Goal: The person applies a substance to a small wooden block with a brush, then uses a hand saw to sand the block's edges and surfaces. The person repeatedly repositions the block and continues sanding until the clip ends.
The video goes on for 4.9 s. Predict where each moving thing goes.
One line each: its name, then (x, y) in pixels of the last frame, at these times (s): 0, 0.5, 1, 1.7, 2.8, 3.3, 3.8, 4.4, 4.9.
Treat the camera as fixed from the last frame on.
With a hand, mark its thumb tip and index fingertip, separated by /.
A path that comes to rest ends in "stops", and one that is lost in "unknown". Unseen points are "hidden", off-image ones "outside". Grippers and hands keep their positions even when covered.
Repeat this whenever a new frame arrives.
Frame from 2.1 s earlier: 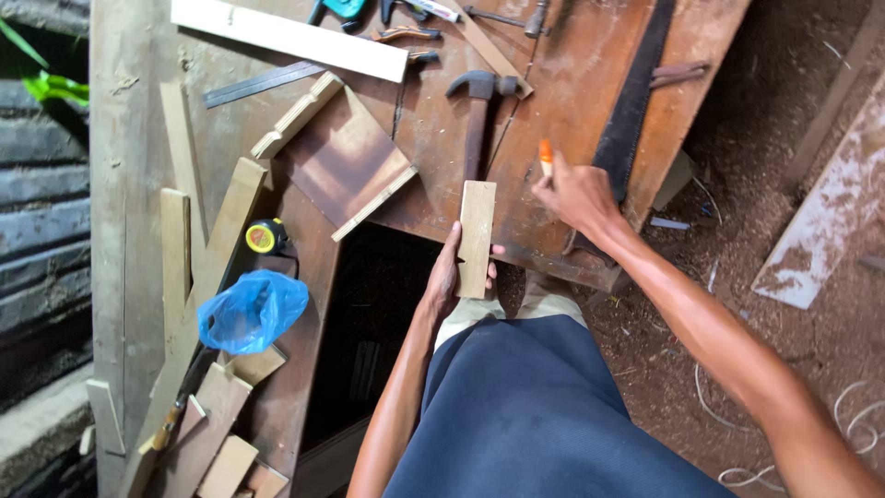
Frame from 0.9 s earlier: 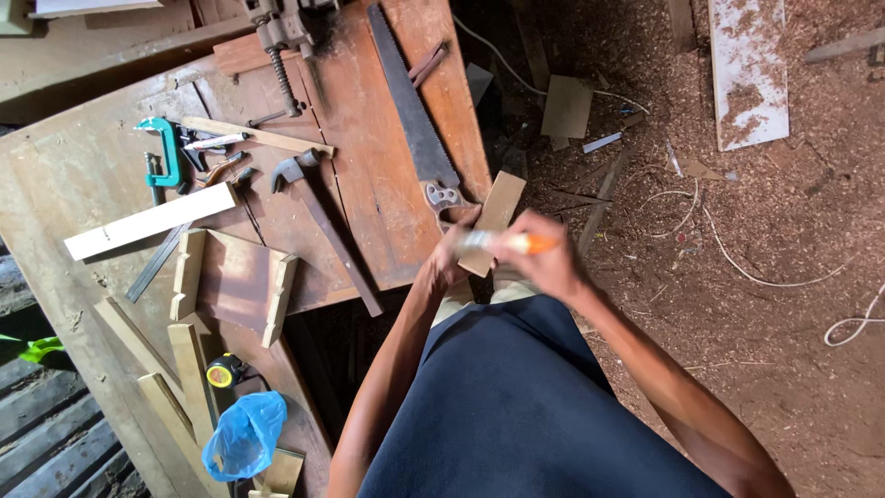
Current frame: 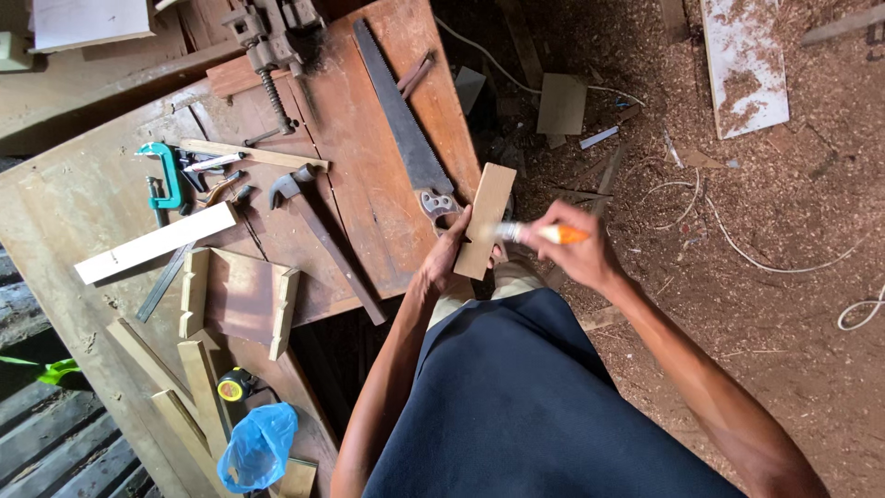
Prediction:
small notched wooden block: (485, 221) (477, 229) (475, 231) (472, 236) (441, 219) (441, 223) (453, 233) (443, 253) (416, 283)
paintbrush with orange-tipped handle: (531, 232) (526, 249) (534, 213) (534, 203) (480, 288) (483, 289) (478, 278) (510, 216) (312, 278)
left hand: (467, 207)/(497, 219) (458, 212)/(489, 220) (454, 217)/(489, 225) (450, 223)/(485, 232) (425, 215)/(463, 222) (427, 220)/(462, 228) (436, 232)/(458, 235) (431, 248)/(440, 250) (434, 297)/(413, 276)
right hand: (534, 229)/(543, 228) (527, 239)/(530, 237) (525, 219)/(531, 219) (531, 194)/(537, 196) (498, 263)/(504, 260) (500, 253)/(505, 251) (495, 228)/(501, 222) (516, 179)/(526, 177) (425, 240)/(417, 212)

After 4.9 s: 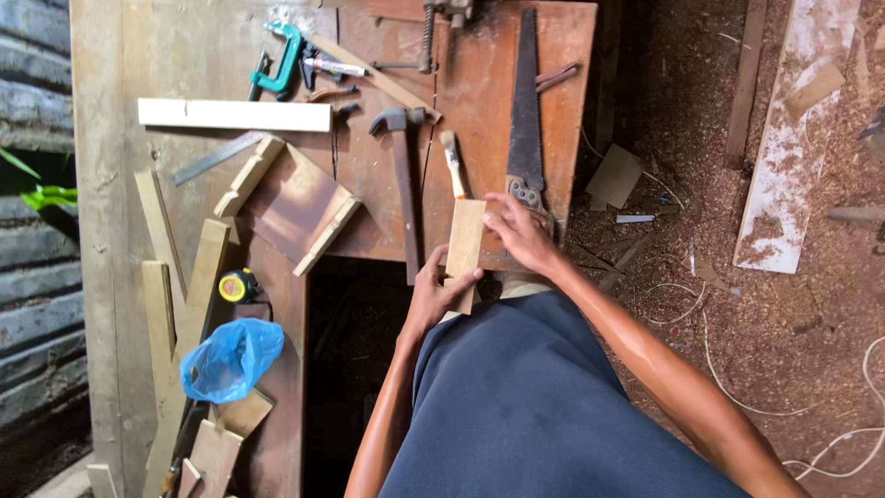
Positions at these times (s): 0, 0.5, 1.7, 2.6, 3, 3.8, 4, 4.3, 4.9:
small notched wooden block: (463, 255) (491, 231) (489, 224) (440, 264) (428, 264) (537, 255) (560, 231) (521, 235) (468, 220)
hand saw: (526, 133) (526, 133) (526, 133) (526, 133) (525, 143) (715, 257) (695, 315) (719, 312) (489, 189)
left hand: (478, 273)/(460, 249) (465, 267)/(455, 255) (459, 257)/(456, 250) (428, 269)/(433, 289) (428, 274)/(433, 282) (536, 282)/(529, 245) (558, 260)/(541, 227) (528, 248)/(515, 235) (491, 239)/(496, 242)
right hand: (487, 222)/(488, 196) (500, 225)/(504, 200) (495, 221)/(508, 191) (515, 243)/(516, 228) (516, 237)/(522, 214) (691, 277)/(689, 298) (678, 334)/(669, 356) (659, 335)/(668, 339) (512, 299)/(521, 277)

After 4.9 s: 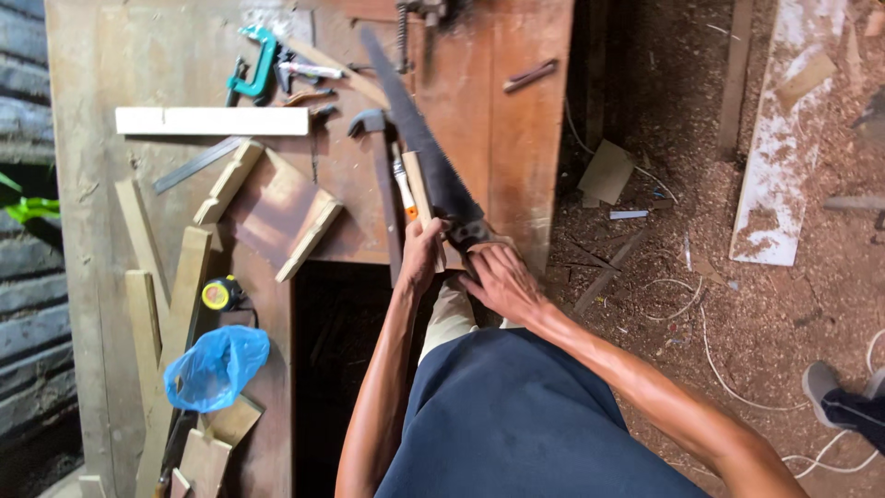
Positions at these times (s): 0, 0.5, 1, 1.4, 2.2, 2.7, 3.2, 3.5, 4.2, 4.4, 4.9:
small notched wooden block: (420, 202) (335, 273) (371, 259) (415, 235) (424, 228) (418, 231) (417, 231) (413, 231) (396, 232) stops
paintbrush with orange-tipped handle: (404, 185) (404, 185) (457, 203) (584, 266) (542, 290) (536, 261) (572, 253) (562, 237) (573, 239) (466, 258) (464, 247)
hand saw: (431, 166) (306, 238) (351, 208) (424, 186) (439, 193) (432, 192) (429, 191) (423, 190) (403, 195) stops
left hand: (442, 220)/(449, 224) (359, 276)/(357, 277) (391, 279)/(388, 279) (421, 262)/(420, 261) (431, 256)/(429, 257) (426, 258)/(424, 259) (425, 257)/(423, 258) (420, 257)/(419, 258) (407, 257)/(407, 258) stops
right hand: (464, 280)/(474, 259) (429, 201)/(436, 194) (466, 223)/(467, 224) (573, 289)/(570, 292) (549, 309)/(546, 311) (546, 284)/(544, 283) (550, 271)/(544, 275) (540, 257)/(535, 260) (544, 251)/(538, 254) (473, 266)/(472, 266) (470, 254)/(470, 258)

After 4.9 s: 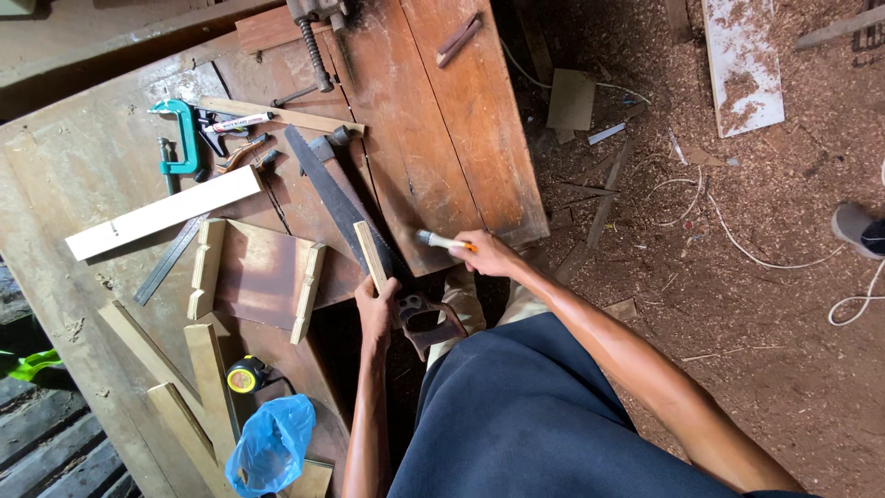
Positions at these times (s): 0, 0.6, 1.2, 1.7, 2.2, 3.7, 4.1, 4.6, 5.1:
small notched wooden block: (372, 261) (371, 264) (369, 267) (376, 261) (381, 263) (478, 217) (513, 159) (556, 115) (504, 130)
paintbrush with orange-tipped handle: (445, 242) (524, 184) (539, 159) (528, 135) (496, 133) (550, 116) stops
hand saw: (357, 232) (356, 235) (354, 235) (359, 230) (364, 231) (445, 177) (489, 129) (583, 155) (586, 182)
left hand: (394, 280)/(395, 281) (393, 283)/(395, 283) (391, 285)/(392, 288) (397, 280)/(397, 282) (404, 282)/(404, 283) (498, 236)/(480, 234) (540, 169)/(518, 186) (570, 139)/(535, 131) (496, 156)/(487, 123)
right hand: (455, 245)/(457, 247) (514, 205)/(512, 207) (519, 174)/(515, 176) (517, 159)/(514, 160) (495, 155)/(493, 158) (503, 189)/(512, 161) (550, 273)/(549, 228) (577, 191)/(578, 210) (577, 200)/(581, 224)

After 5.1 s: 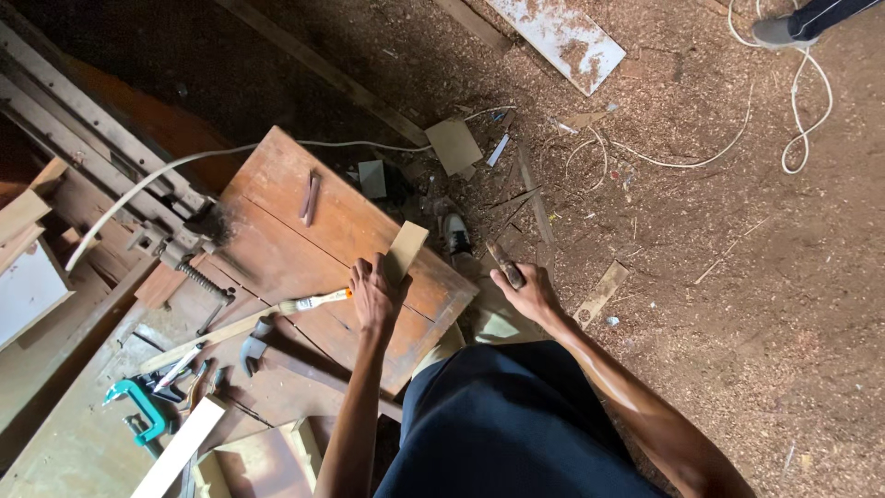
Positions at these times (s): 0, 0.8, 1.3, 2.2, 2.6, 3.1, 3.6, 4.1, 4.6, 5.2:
small notched wooden block: (398, 260) (402, 279) (402, 279) (401, 269) (405, 270) (416, 267) (413, 274) (423, 258) stops
paintbrush with orange-tipped handle: (317, 300) (323, 295) (324, 327) (344, 338) stops
hand saw: (494, 253) (496, 260) (495, 256) (490, 253) (494, 251) (491, 229) (485, 224) (475, 218) (458, 213) (448, 224)
left hand: (408, 278)/(384, 260) (381, 280)/(355, 272) (381, 293)/(350, 285) (424, 268)/(388, 235) (424, 273)/(406, 239) (416, 242)/(397, 218) (410, 251)/(393, 228) (406, 225)/(400, 206) (412, 229)/(400, 210) (429, 232)/(418, 230)
right hand: (495, 273)/(512, 288) (496, 279)/(517, 295) (497, 279)/(518, 295) (495, 277)/(508, 291) (498, 274)/(510, 289) (508, 261)/(513, 276) (506, 259)/(518, 275) (499, 253)/(501, 265) (489, 240)/(499, 261) (480, 244)/(494, 264)

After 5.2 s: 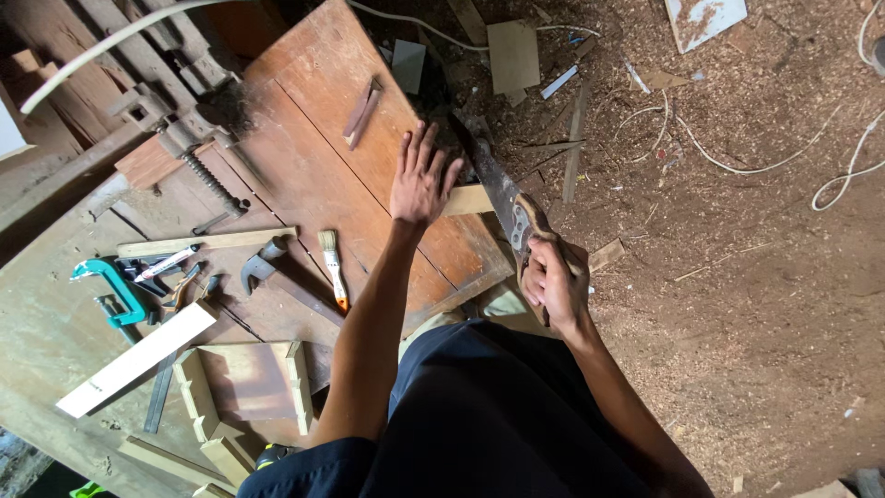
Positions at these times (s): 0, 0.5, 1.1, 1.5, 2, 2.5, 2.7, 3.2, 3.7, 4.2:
hand saw: (505, 198) (500, 194) (496, 193) (497, 200) (496, 198) (479, 160) (486, 183) (499, 222) (519, 186) (514, 182)
left hand: (459, 165)/(442, 151) (452, 165)/(442, 145) (454, 171)/(443, 151) (455, 170)/(442, 150) (454, 171)/(442, 148) (452, 172)/(441, 150) (452, 171)/(441, 151) (449, 169)/(438, 150) (449, 170)/(436, 148) (468, 172)/(453, 165)
right hand: (537, 241)/(547, 274) (525, 236)/(531, 265) (520, 238)/(525, 263) (523, 250)/(528, 282) (519, 249)/(514, 272) (489, 177)/(488, 195) (495, 210)/(490, 229) (525, 270)/(528, 301) (492, 200)/(509, 209) (491, 197)/(502, 211)

